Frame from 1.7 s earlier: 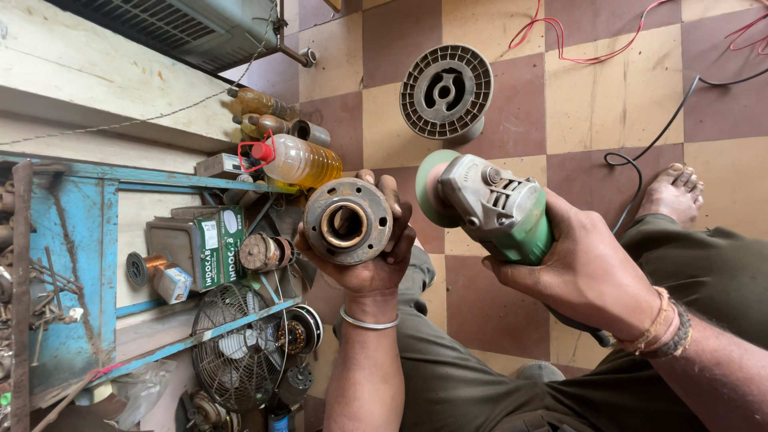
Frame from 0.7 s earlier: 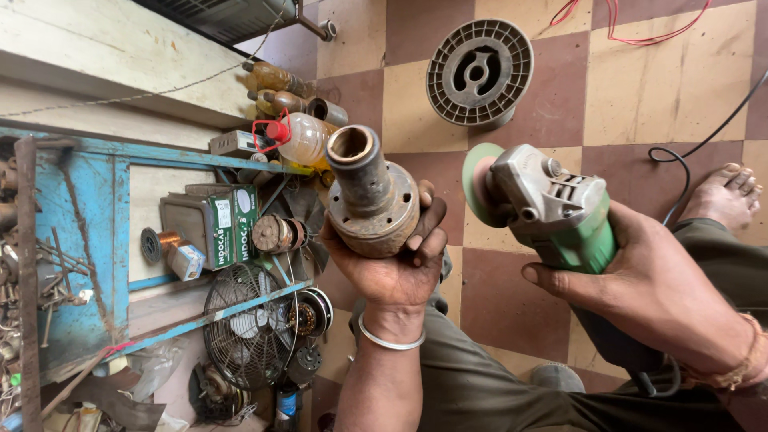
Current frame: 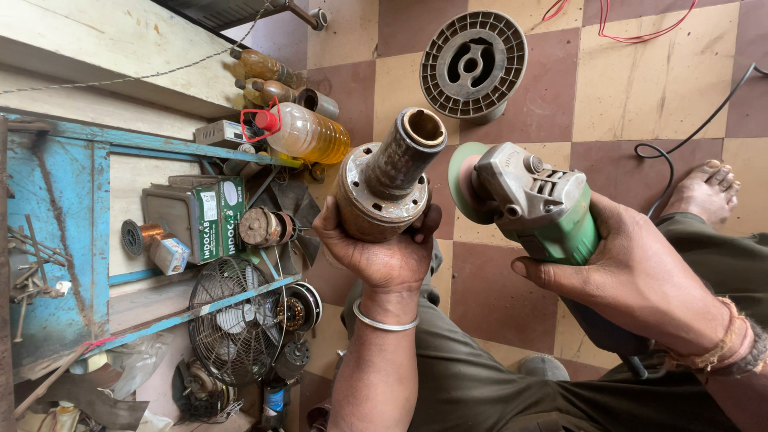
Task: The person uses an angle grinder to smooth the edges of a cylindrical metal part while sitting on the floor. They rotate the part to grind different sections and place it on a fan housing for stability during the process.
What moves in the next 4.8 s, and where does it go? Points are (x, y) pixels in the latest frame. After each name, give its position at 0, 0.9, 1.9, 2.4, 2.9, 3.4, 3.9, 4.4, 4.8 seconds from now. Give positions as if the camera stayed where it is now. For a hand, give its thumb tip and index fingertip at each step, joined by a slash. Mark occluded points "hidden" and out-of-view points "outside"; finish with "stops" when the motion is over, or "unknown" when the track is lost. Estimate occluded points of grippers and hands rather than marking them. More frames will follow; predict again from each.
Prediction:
cylindrical flanged metal part: (388, 180) (404, 153) (413, 151) (412, 155) stops
green angle grinder: (550, 226) (581, 238) (528, 251) stops
left hand: (322, 200)/(378, 166) (342, 161)/(393, 146) (353, 155)/(392, 132) (353, 162)/(391, 134) (353, 164)/(388, 127) (353, 169)/(385, 130) (355, 174)/(378, 124) (361, 175)/(377, 130) (366, 181)/(374, 129)
right hand: (522, 270)/(527, 218) (553, 281)/(558, 240) (513, 304)/(509, 252) (514, 302)/(515, 255) (509, 304)/(508, 263) (510, 307)/(511, 269) (508, 309)/(504, 267) (509, 310)/(508, 271) (510, 309)/(497, 269)

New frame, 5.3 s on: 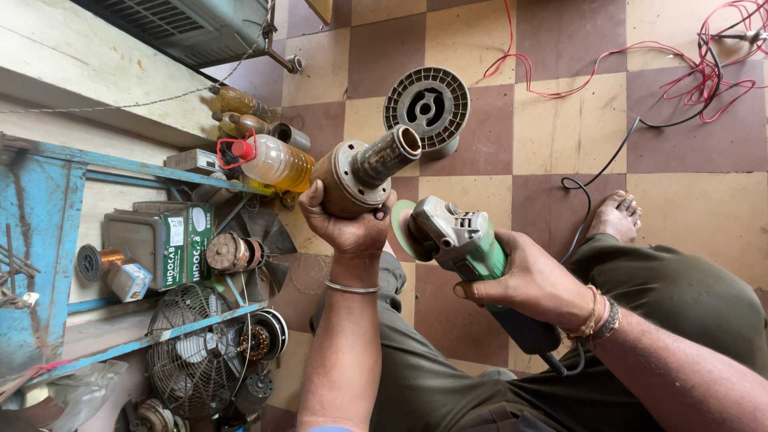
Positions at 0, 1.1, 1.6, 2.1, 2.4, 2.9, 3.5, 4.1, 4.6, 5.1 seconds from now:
cylindrical flanged metal part: (362, 173) (352, 151) (344, 125) (425, 110) (434, 103) stops
green angle grinder: (473, 252) (626, 151) (619, 138) (579, 87) (532, 103) (506, 108) (498, 105) (496, 102) (493, 97) (491, 92)
left hand: (310, 183)/(347, 153) (321, 176)/(359, 140) (395, 136)/(385, 107) (452, 122)/(423, 82) (464, 105)/(422, 70) (466, 103)/(418, 76) stops
right hand: (461, 292)/(460, 265) (590, 161)/(600, 149) (584, 158)/(596, 146) (552, 120)/(571, 102) (517, 130)/(540, 104) (499, 132)/(525, 110) (492, 129)/(519, 111) (491, 128)/(518, 107) (492, 123)/(517, 101) (490, 117)/(513, 95)

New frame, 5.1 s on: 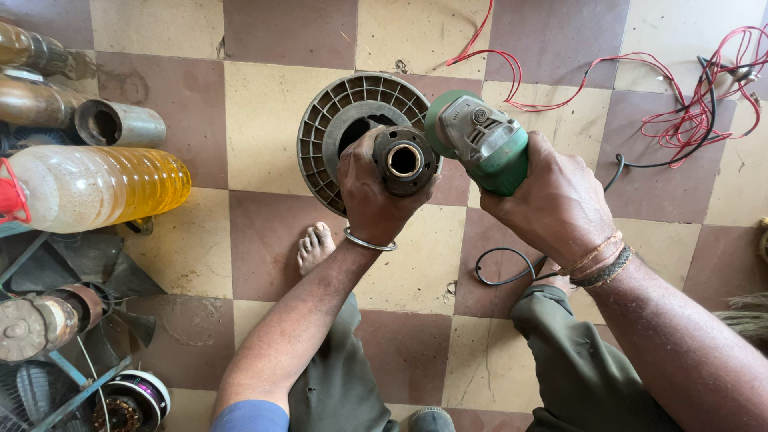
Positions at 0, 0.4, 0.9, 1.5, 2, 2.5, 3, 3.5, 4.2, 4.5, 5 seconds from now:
cylindrical flanged metal part: (403, 160) (403, 161) (403, 163) (399, 168) (401, 172) (401, 176) (399, 176) stops
green angle grinder: (487, 146) (482, 140) (477, 135) (467, 133) (460, 129) (450, 126) (463, 131) (481, 149) (474, 142) (465, 134) (485, 156)
left hand: (446, 166)/(382, 115) (443, 166)/(380, 115) (441, 168)/(380, 120) (434, 176)/(364, 135) (437, 180)/(363, 139) (437, 184)/(366, 145) (437, 186)/(366, 146) (434, 184)/(366, 145) stops
right hand: (485, 192)/(518, 158) (482, 185)/(513, 150) (482, 178)/(515, 143) (476, 177)/(507, 136) (477, 175)/(505, 135) (473, 171)/(496, 131) (483, 178)/(508, 135) (495, 196)/(525, 155) (492, 187)/(520, 145) (485, 178)/(512, 138) (502, 203)/(531, 161)

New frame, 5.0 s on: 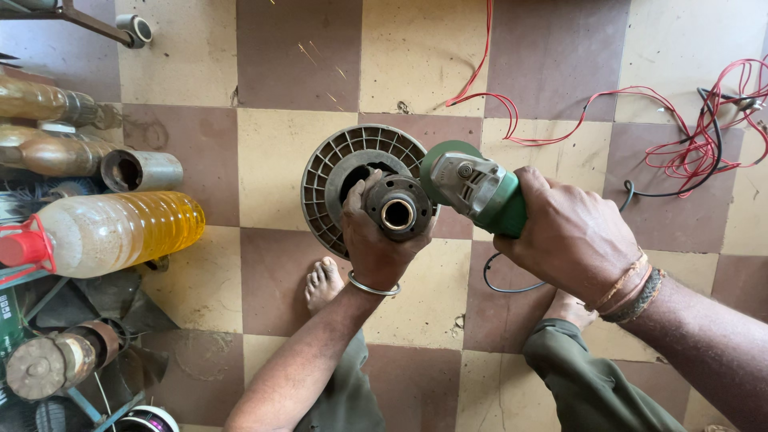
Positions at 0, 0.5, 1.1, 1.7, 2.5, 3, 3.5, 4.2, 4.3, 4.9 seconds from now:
green angle grinder: (482, 192) (490, 210) (494, 227) (494, 229) (494, 239) (492, 245) (492, 243) (496, 233) (491, 244) (528, 249)
left hand: (435, 215)/(365, 181) (433, 213)/(364, 178) (436, 214)/(363, 179) (435, 212)/(364, 175) (436, 214)/(365, 173) (441, 211)/(366, 173) (439, 211)/(366, 172) (435, 214)/(368, 173) (434, 215)/(368, 173) (421, 229)/(392, 162)
right hand: (501, 238)/(528, 197) (500, 256)/(533, 213) (504, 273)/(538, 230) (504, 275)/(538, 232) (506, 286)/(538, 242) (504, 292)/(535, 249) (501, 292)/(533, 244) (509, 281)/(545, 238) (502, 290)/(536, 244) (523, 297)/(560, 259)

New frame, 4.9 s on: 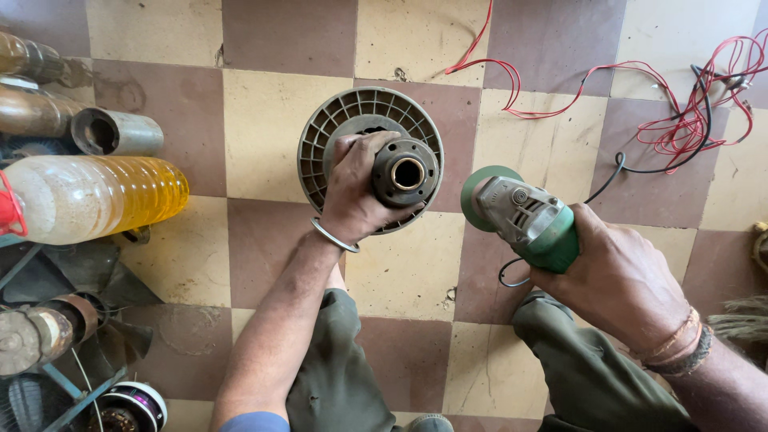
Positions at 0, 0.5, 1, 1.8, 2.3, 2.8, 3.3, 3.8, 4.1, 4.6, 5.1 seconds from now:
green angle grinder: (530, 223) (516, 207) (507, 193) (502, 176) (502, 170) (502, 169) (504, 177) (507, 185) (506, 182) (504, 192) (502, 201)
left hand: (421, 202)/(394, 133) (432, 209)/(375, 135) (417, 200)/(382, 136) stops
right hand: (525, 270)/(561, 232) (524, 258)/(553, 214) (516, 241)/(547, 195) (520, 225)/(551, 178) (520, 221)/(551, 174) (521, 219)/(554, 177) (523, 227)/(556, 180) (525, 235)/(557, 192) (522, 233)/(557, 188) (517, 244)/(551, 195) (511, 254)/(546, 206)

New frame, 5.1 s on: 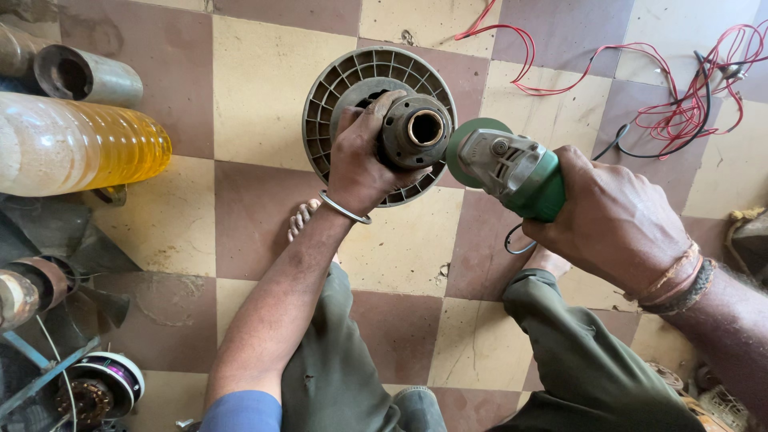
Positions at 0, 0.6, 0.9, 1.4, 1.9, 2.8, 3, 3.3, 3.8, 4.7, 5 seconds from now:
green angle grinder: (516, 172) (513, 177) (501, 193) (505, 188) (515, 179) (512, 187) (520, 179) (509, 196) (510, 193) (520, 175) (506, 204)
left hand: (430, 167)/(401, 93) (429, 171)/(401, 94) (428, 170)/(400, 92) (431, 168)/(398, 93) (442, 166)/(395, 110) (432, 174)/(410, 88) (439, 175)/(405, 98) (440, 170)/(402, 104) (446, 172)/(404, 99) (448, 174)/(410, 98) (451, 180)/(407, 87)
right hand: (522, 225)/(560, 178) (519, 232)/(558, 185) (512, 245)/(547, 199) (517, 240)/(553, 197) (529, 233)/(564, 188) (520, 239)/(563, 195) (526, 234)/(569, 187) (516, 247)/(555, 205) (516, 247)/(559, 204) (529, 230)/(568, 184) (516, 255)/(551, 210)

